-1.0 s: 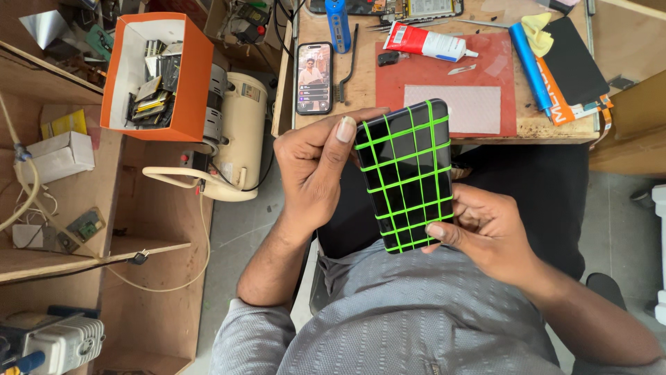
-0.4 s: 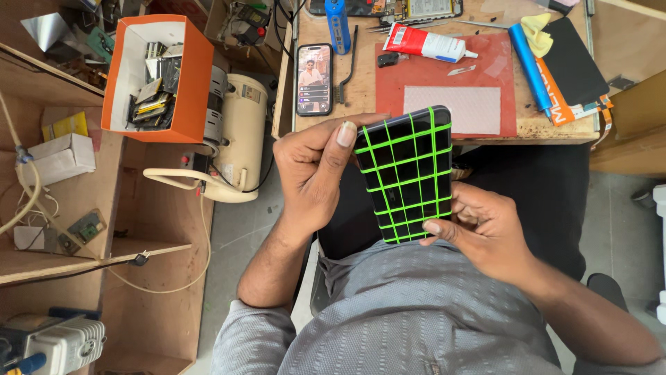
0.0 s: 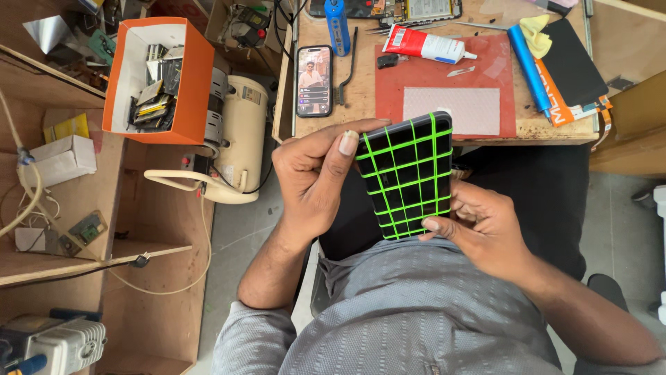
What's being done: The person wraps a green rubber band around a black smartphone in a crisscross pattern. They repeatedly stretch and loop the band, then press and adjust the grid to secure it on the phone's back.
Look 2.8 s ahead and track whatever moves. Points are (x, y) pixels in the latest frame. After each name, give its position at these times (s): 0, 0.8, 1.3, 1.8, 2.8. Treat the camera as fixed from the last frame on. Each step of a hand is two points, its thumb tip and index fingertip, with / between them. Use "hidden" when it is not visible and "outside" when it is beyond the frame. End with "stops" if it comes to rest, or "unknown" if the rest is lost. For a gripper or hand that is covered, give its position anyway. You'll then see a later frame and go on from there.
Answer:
black smartphone wrapped in green rubber band: (408, 175) (405, 176) (407, 161) (416, 111) (448, 80)
left hand: (351, 134)/(376, 125) (347, 137)/(338, 120) (363, 118)/(347, 93) (376, 101)/(365, 73) (326, 99)/(307, 78)
right hand: (429, 221)/(418, 195) (428, 222)/(421, 204) (427, 197)/(417, 171) (413, 160)/(434, 99) (414, 119)/(405, 83)

